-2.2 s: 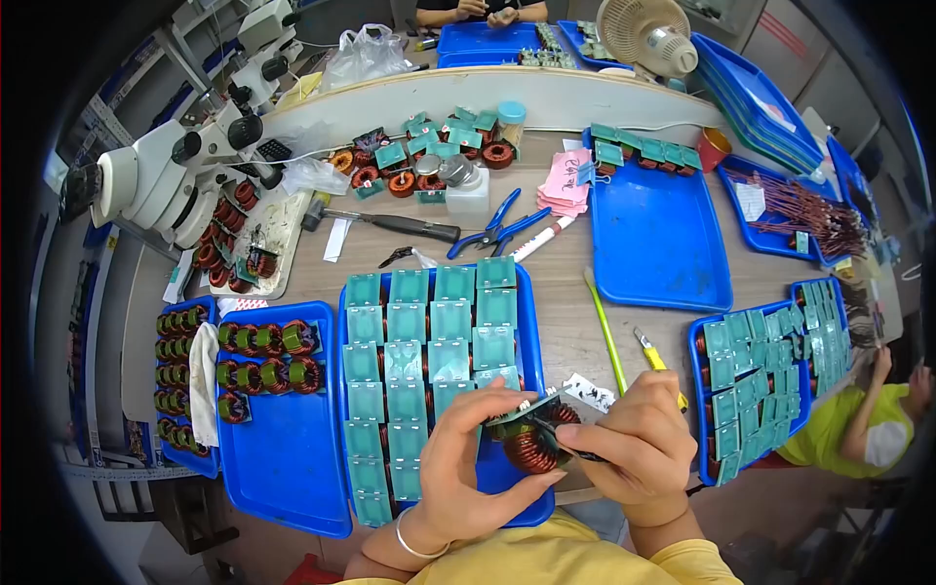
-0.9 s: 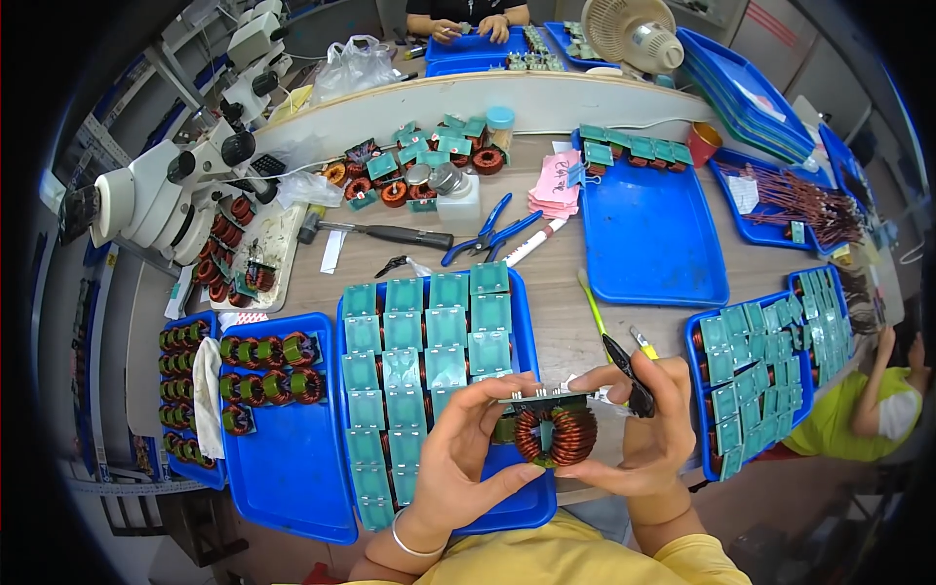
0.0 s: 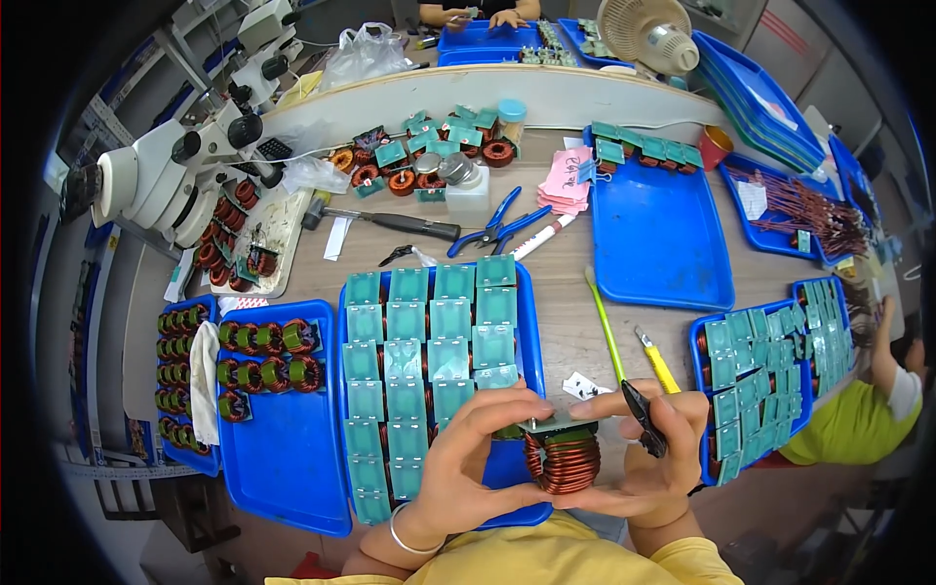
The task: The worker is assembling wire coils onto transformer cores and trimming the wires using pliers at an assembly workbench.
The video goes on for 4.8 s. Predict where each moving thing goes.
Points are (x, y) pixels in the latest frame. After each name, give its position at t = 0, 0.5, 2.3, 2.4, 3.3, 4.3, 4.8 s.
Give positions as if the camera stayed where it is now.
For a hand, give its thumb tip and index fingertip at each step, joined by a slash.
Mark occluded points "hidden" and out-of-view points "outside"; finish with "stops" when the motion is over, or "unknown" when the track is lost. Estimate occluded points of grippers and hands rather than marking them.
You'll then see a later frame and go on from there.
copper toroidal coil on green board: (562, 453) (554, 443) (539, 438) hidden hidden (534, 437) (536, 437)
black tweezers: (643, 418) (632, 426) (595, 458) (593, 450) (588, 453) (578, 456) (585, 452)
left hand: (555, 493)/(541, 407) (561, 485)/(532, 398) (560, 469)/(534, 404) unknown
right hand: (544, 501)/(640, 402) (638, 433)/(630, 410) (572, 457)/(578, 428) (574, 453)/(579, 424) (572, 457)/(574, 426) (559, 459)/(563, 436) (569, 461)/(571, 428)

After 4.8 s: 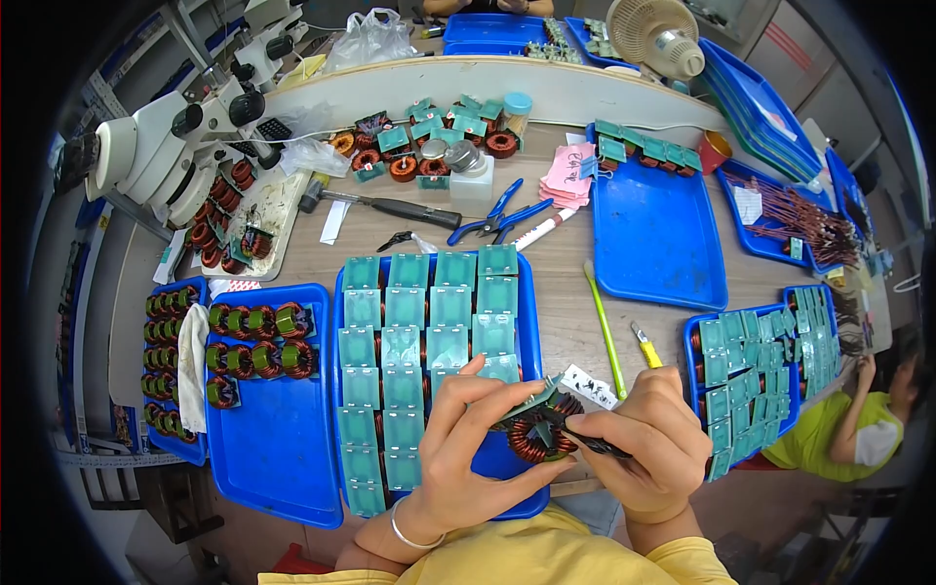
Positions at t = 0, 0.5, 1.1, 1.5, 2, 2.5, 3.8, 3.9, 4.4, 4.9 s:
copper toroidal coil on green board: (543, 426) (544, 422) (559, 439) (547, 437) (559, 438) (570, 441) (585, 462) (583, 462) (546, 407) (556, 396)
black tweezers: (594, 440) (592, 465) (666, 436) (667, 417) (643, 382) (681, 395) (719, 470) (718, 487) (640, 392) (620, 419)
left hand: (562, 455)/(540, 384) (563, 454)/(537, 383) (555, 485)/(535, 386) (556, 475)/(542, 384) (564, 481)/(537, 399) (563, 483)/(536, 405) (564, 476)/(560, 427) (563, 477)/(557, 429) (550, 435)/(512, 395) (554, 418)/(528, 391)
right hand: (575, 450)/(582, 415) (569, 459)/(576, 437) (630, 440)/(643, 417) (639, 417)/(648, 403) (570, 483)/(628, 354) (581, 476)/(653, 364) (588, 491)/(701, 409) (582, 494)/(700, 422) (629, 398)/(636, 370) (630, 363)/(643, 352)

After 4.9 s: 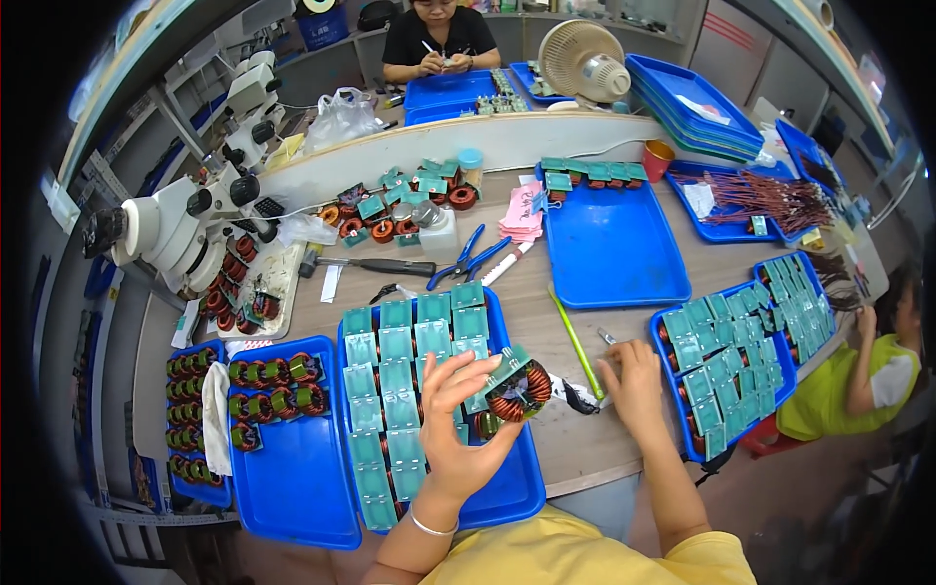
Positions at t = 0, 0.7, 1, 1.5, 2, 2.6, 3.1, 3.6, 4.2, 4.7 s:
copper toroidal coil on green board: (515, 388) (514, 384) (522, 379) (509, 382) (510, 383) (513, 382) (508, 386) (507, 384) (491, 365) (493, 374)
lime green toothbrush: (576, 344) (618, 413) (564, 430) (537, 486) (624, 368) (610, 368) (541, 481) (534, 482) (575, 397) (545, 385)
left hand: (522, 410)/(485, 382) (524, 409)/(488, 382) (523, 411)/(494, 388) (517, 407)/(487, 387) (517, 411)/(484, 389) (516, 409)/(485, 385) (515, 411)/(478, 387) (512, 409)/(472, 382) (450, 366)/(495, 359) (456, 374)/(495, 358)
right hand: (605, 365)/(615, 353) (635, 440)/(630, 416) (611, 472)/(599, 455) (608, 479)/(594, 465) (636, 440)/(628, 417) (640, 415)/(631, 392) (604, 475)/(590, 459) (596, 482)/(581, 466) (628, 424)/(619, 402) (636, 395)/(612, 383)

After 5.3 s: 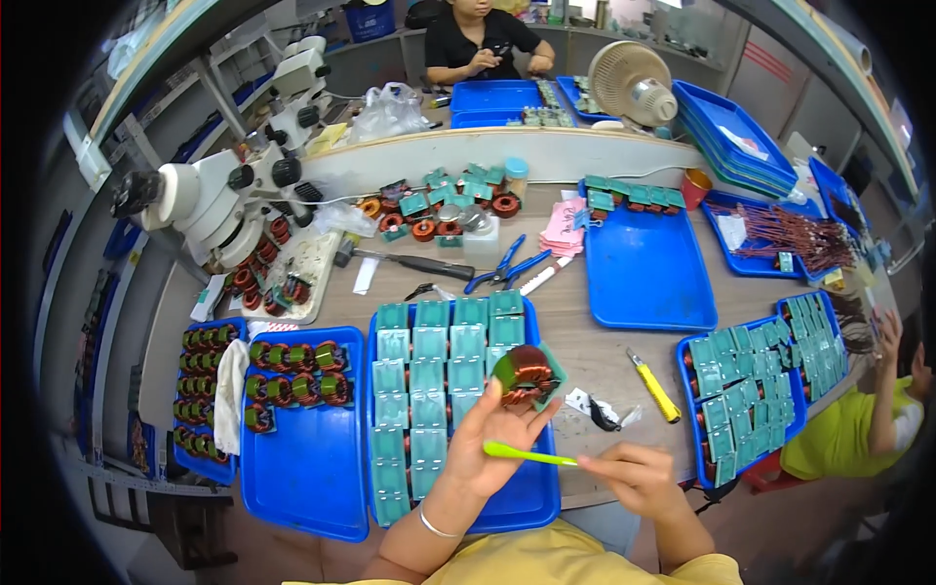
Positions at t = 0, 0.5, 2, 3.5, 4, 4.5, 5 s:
copper toroidal coil on green board: (525, 376) (317, 426) hidden (287, 418) stops
copper toroidal coil on green board: (520, 432) (520, 432) (520, 432) (557, 386) (549, 402) (548, 410) (543, 427)
black tweezers: (601, 415) (601, 415) (601, 415) (634, 359) (602, 330) (610, 339) (600, 377)
lime green toothbrush: (538, 456) (614, 374) (614, 354) stops
left hand: (491, 382)/(530, 363) (313, 430)/(312, 416) (318, 447)/(303, 408) (573, 433)/(552, 355) (561, 444)/(539, 365) (549, 435)/(546, 370) (530, 426)/(545, 385)
right hand: (619, 459)/(605, 447) (662, 383)/(662, 373) (658, 433)/(661, 423) (644, 370)/(641, 354) (619, 339)/(613, 318) (603, 393)/(621, 324) (551, 465)/(616, 359)

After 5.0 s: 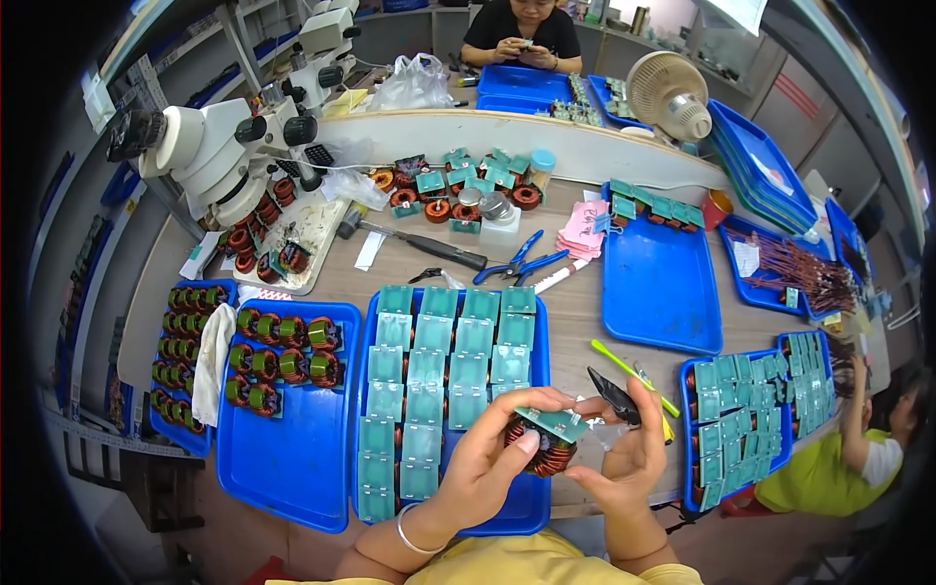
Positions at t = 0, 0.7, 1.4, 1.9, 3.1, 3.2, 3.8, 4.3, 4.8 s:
copper toroidal coil on green board: (544, 440) (551, 425) (557, 442) (557, 451) (553, 480) (560, 477) (569, 466) stops
black tweezers: (614, 396) (629, 440) (655, 434) (654, 440) (630, 453) (636, 459) (651, 462) (655, 396) (645, 401)
left hand: (535, 440)/(555, 398) (561, 464)/(553, 387) (565, 486)/(559, 396) (565, 501)/(562, 407) (568, 501)/(555, 430) (573, 500)/(560, 429) (574, 501)/(553, 419) (571, 518)/(560, 407) (571, 514)/(562, 412)
right hand: (549, 480)/(629, 377) (643, 438)/(640, 424) (660, 439)/(662, 419) (666, 449)/(661, 428) (634, 456)/(636, 441) (630, 467)/(639, 450) (657, 472)/(657, 452) (600, 493)/(661, 387) (565, 499)/(641, 392)

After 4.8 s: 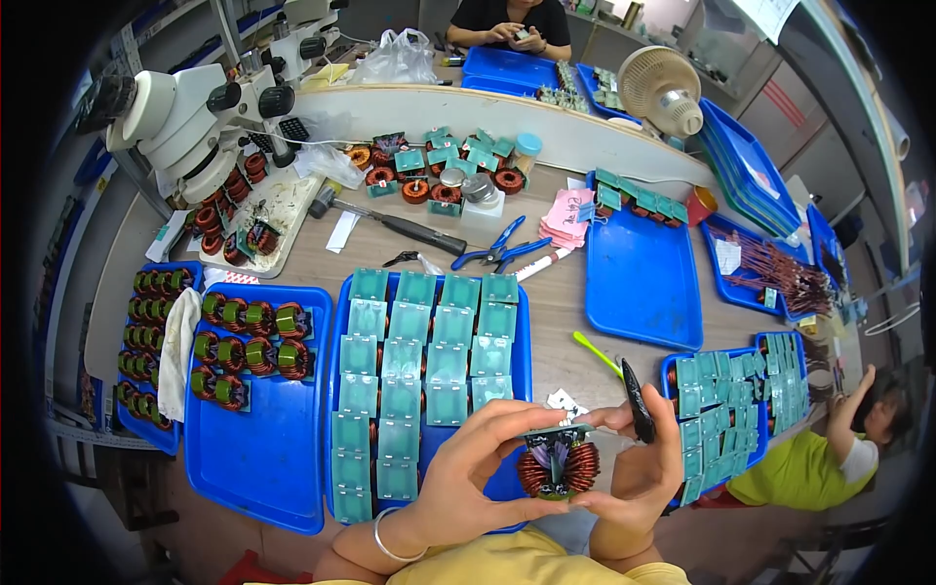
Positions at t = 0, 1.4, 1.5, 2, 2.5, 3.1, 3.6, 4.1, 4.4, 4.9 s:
copper toroidal coil on green board: (557, 462) (691, 402) (734, 400) (777, 418) (764, 386) (763, 377) (764, 381) (766, 386) (756, 391) (745, 383)
black tweezers: (638, 401) (781, 344) (813, 356) (845, 400) (841, 375) (838, 370) (838, 378) (839, 384) (831, 380) (847, 374)
left hand: (564, 519)/(554, 413) (683, 464)/(673, 319) (719, 455)/(725, 307) (755, 467)/(762, 332) (752, 435)/(745, 319) (754, 428)/(747, 314) (757, 419)/(753, 322) (755, 412)/(755, 331) (737, 434)/(752, 341) (736, 439)/(754, 342)
right hand: (556, 502)/(634, 391) (668, 443)/(789, 313) (706, 439)/(822, 332) (767, 469)/(844, 384) (746, 427)/(848, 368) (743, 420)/(845, 363) (741, 422)/(846, 376) (729, 418)/(849, 376) (725, 423)/(846, 375) (771, 466)/(849, 374)

